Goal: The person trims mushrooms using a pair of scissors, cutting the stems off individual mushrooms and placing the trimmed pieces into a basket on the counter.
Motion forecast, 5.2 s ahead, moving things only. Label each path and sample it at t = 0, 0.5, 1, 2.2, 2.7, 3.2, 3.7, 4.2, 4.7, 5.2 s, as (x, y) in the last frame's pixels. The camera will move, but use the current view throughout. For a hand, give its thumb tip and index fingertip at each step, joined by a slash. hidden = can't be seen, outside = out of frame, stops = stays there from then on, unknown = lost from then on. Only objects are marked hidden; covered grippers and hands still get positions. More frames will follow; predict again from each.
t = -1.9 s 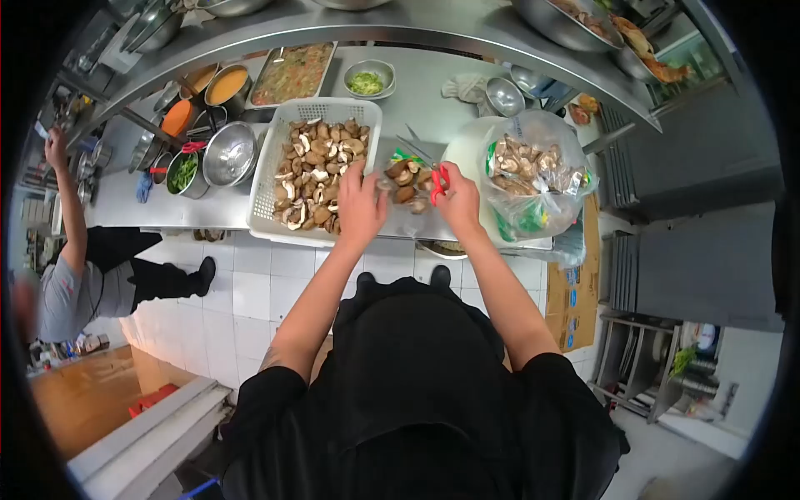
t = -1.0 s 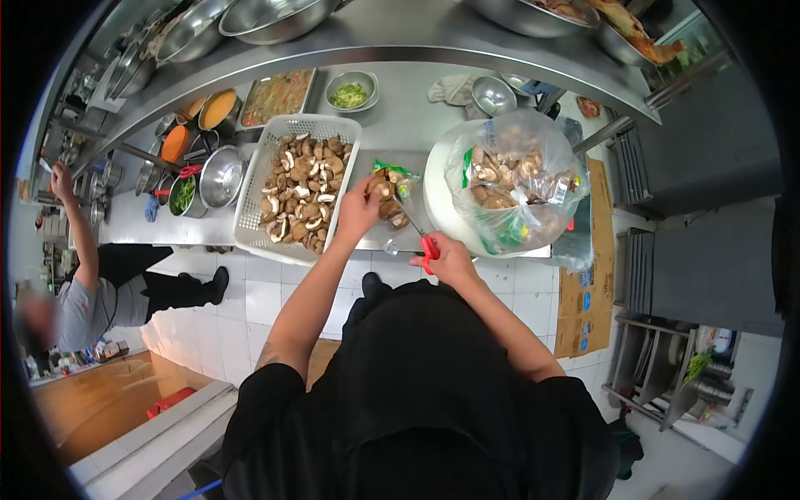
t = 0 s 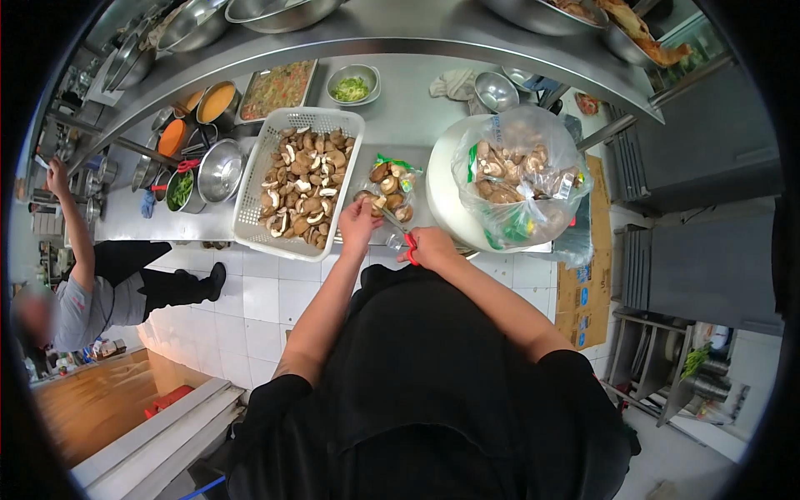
red-handled scissors: (404, 234) (412, 243) (374, 228) (434, 252) (423, 227) (402, 229) (406, 239) (344, 231) (416, 242) (435, 247)
brown shiitake mushroom: (374, 203) (372, 193) (344, 197) hidden hidden hidden hidden hidden hidden hidden
brown shiitake mushroom: hidden hidden hidden (380, 182) (380, 186) (368, 200) (363, 194) (315, 208) hidden hidden
brown shiitake mushroom: hidden hidden hidden hidden hidden hidden hidden hidden (386, 205) (383, 187)
left hand: (367, 198)/(374, 200) (367, 192)/(367, 190) (336, 200)/(331, 198) (372, 195)/(369, 189) (371, 179)/(378, 175) (363, 189)/(365, 192) (360, 195)/(360, 187) (307, 213)/(303, 208) (357, 202)/(359, 195) (382, 199)/(381, 181)
right hand: (398, 261)/(419, 245) (405, 258)/(408, 255) (365, 249)/(371, 236) (426, 278)/(435, 267) (417, 254)/(436, 240) (398, 254)/(415, 240) (398, 255)/(402, 253) (339, 256)/(353, 247) (407, 261)/(408, 251) (423, 269)/(436, 259)

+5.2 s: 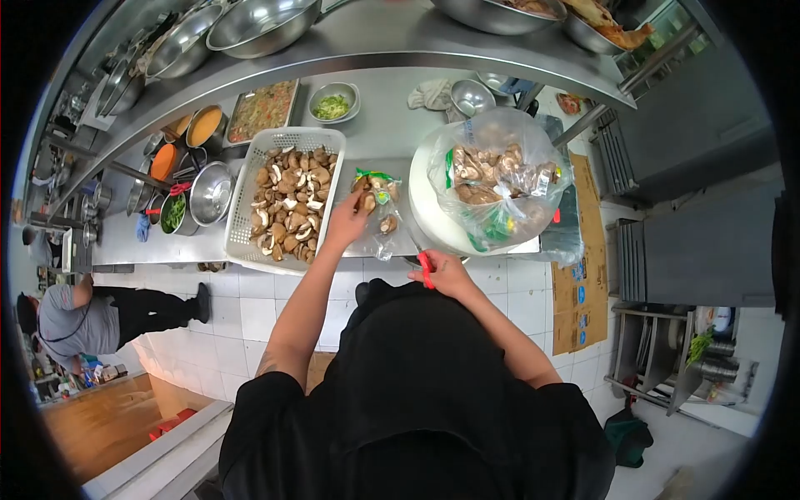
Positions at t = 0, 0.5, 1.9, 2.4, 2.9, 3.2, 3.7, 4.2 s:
red-handled scissors: (421, 255) (399, 228) (321, 249) (403, 256) (431, 262) (417, 250) (398, 238) (387, 253)
brown shiitake mushroom: (366, 200) (352, 204) (291, 231) hidden hidden hidden hidden hidden
brown shiitake mushroom: hidden hidden (361, 200) (361, 200) (370, 197) (362, 205) (349, 216) (345, 224)
left hand: (366, 212)/(365, 195) (341, 209)/(343, 193) (286, 238)/(282, 236) (319, 226)/(321, 217) (375, 212)/(368, 199) (366, 216)/(361, 198) (349, 227)/(341, 205) (337, 223)/(339, 220)
right hand: (411, 277)/(423, 267) (398, 259)/(413, 228) (319, 273)/(342, 261) (391, 272)/(393, 263) (420, 280)/(421, 273) (411, 279)/(425, 263) (398, 264)/(414, 244) (381, 278)/(403, 272)

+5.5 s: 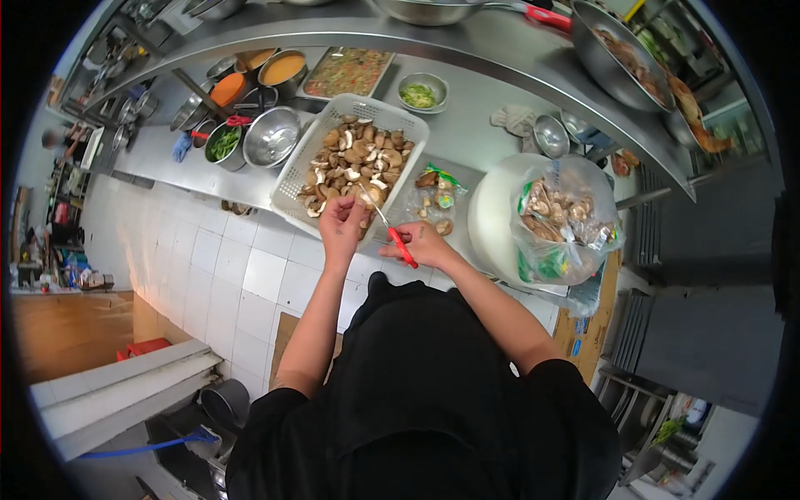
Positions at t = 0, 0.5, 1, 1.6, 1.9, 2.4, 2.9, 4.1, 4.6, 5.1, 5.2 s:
red-handled scissors: (391, 231) (445, 248) (467, 269) (453, 231) (440, 237) (436, 254) (448, 248) (398, 231) (409, 240) (477, 275) (477, 276)
brown shiitake mushroom: (426, 180) (426, 180) (435, 178) (417, 198) (403, 208) (408, 212) (412, 211) (377, 200) hidden hidden hidden
left hand: (360, 201)/(358, 199) (409, 200)/(409, 188) (432, 173)/(433, 169) (414, 190)/(417, 185) (400, 200)/(400, 200) (405, 196)/(404, 205) (411, 191)/(408, 199) (369, 202)/(361, 195) (326, 192)/(323, 181) (442, 206)/(438, 192) (444, 207)/(439, 191)
right hand: (380, 250)/(396, 248) (433, 267)/(434, 257) (452, 285)/(462, 277) (443, 259)/(465, 238) (436, 264)/(454, 239) (423, 273)/(441, 270) (436, 269)/(454, 264) (386, 249)/(400, 246) (401, 261)/(400, 246) (463, 287)/(463, 279) (463, 289)/(466, 281)

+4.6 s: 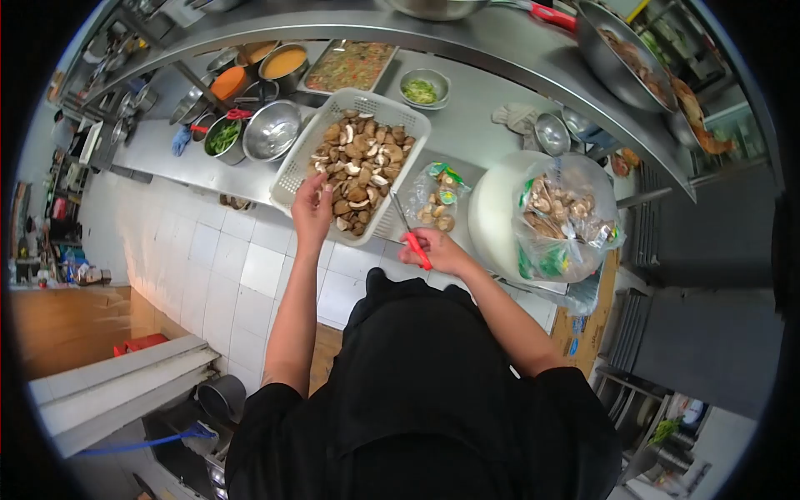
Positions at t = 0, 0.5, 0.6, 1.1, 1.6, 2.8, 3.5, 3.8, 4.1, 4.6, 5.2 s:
red-handled scissors: (410, 235) (477, 272) (477, 272) (472, 241) (461, 238) (444, 240) (430, 236) (393, 220) (391, 226) (479, 266) (466, 261)
brown shiitake mushroom: hidden (441, 192) (443, 194) (438, 183) (427, 191) (420, 202) (400, 184) (371, 188) hidden hidden hidden
left hand: (327, 186)/(323, 175) (442, 202)/(438, 188) (445, 203)/(440, 187) (435, 177)/(436, 167) (419, 188)/(420, 176) (410, 198)/(409, 196) (393, 185)/(387, 177) (364, 190)/(358, 185) (328, 187)/(322, 181) (434, 219)/(441, 209) (440, 224)/(444, 212)
right hand: (401, 256)/(401, 241) (463, 283)/(463, 276) (463, 285)/(466, 277) (458, 262)/(475, 253) (449, 261)/(472, 250) (436, 246)/(438, 258) (419, 252)/(426, 250) (381, 238)/(396, 236) (380, 247)/(384, 238) (463, 276)/(468, 267) (453, 279)/(466, 270)

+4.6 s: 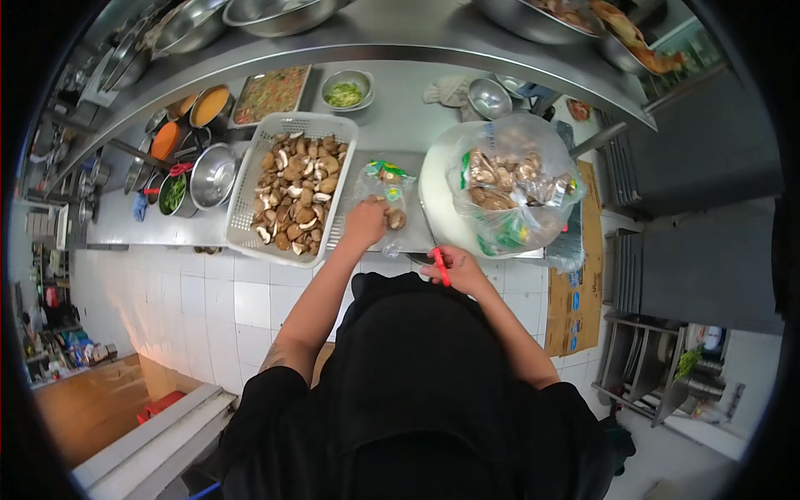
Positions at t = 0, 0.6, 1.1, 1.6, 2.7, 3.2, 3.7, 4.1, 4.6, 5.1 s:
red-handled scissors: (438, 255) (425, 253) (410, 245) (424, 249) (414, 256) (358, 241) (390, 253) (414, 245) (409, 236) (416, 247)
brown shiitake mushroom: (396, 219) (391, 216) (361, 201) (359, 202) (370, 216) (331, 213) hidden hidden hidden hidden
brown shiitake mushroom: hidden hidden hidden hidden hidden hidden hidden (378, 183) (376, 184) (364, 203)
left hand: (383, 220)/(388, 207) (391, 223)/(392, 209) (362, 208)/(355, 189) (347, 202)/(350, 191) (363, 216)/(360, 209) (318, 217)/(318, 211) (313, 218)/(309, 209) (380, 193)/(371, 173) (377, 187)/(371, 178) (360, 209)/(358, 186)
right hand: (423, 270)/(428, 259) (415, 275)/(428, 261) (399, 270)/(417, 253) (411, 275)/(432, 263) (405, 273)/(416, 275) (352, 263)/(360, 252) (382, 267)/(386, 268) (413, 232)/(404, 249) (402, 236)/(402, 246) (407, 276)/(426, 260)

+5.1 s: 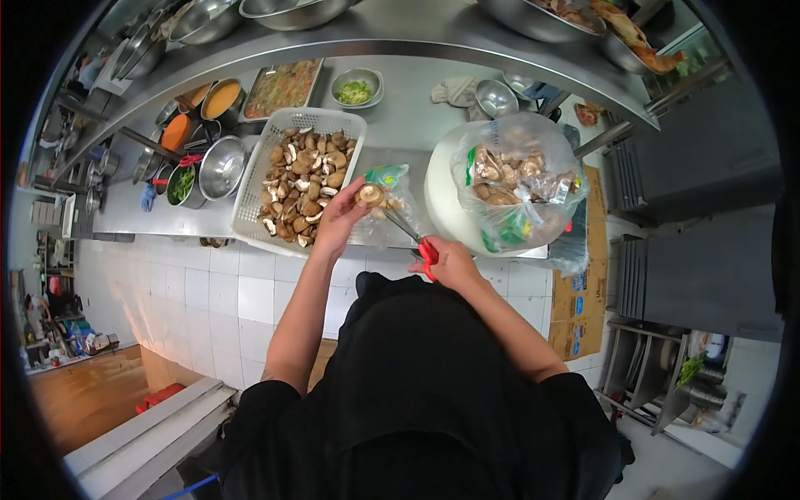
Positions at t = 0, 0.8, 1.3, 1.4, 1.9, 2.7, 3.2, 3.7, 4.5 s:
red-handled scissors: (420, 241) (411, 240) (412, 248) (415, 248) (410, 245) (369, 235) (325, 237) (457, 256) (599, 323)
small clear plastic bag with green label: (389, 199) (389, 199) (389, 199) (389, 199) (389, 199) (389, 199) (389, 199) (389, 199) (579, 275)
brown shiitake mushroom: (370, 196) (374, 212) (372, 210) (368, 208) (376, 220) (344, 201) hidden hidden hidden
left hand: (366, 202)/(365, 179) (364, 212)/(364, 198) (365, 212)/(366, 198) (359, 207)/(359, 197) (368, 213)/(372, 209) (338, 210)/(331, 200) (278, 216)/(271, 209) (403, 248)/(404, 207) (574, 284)/(591, 271)
right hand: (411, 269)/(430, 255) (404, 272)/(424, 253) (402, 274)/(423, 259) (405, 277)/(427, 260) (401, 269)/(422, 253) (359, 256)/(366, 246) (322, 263)/(329, 250) (443, 282)/(446, 262) (586, 327)/(592, 318)

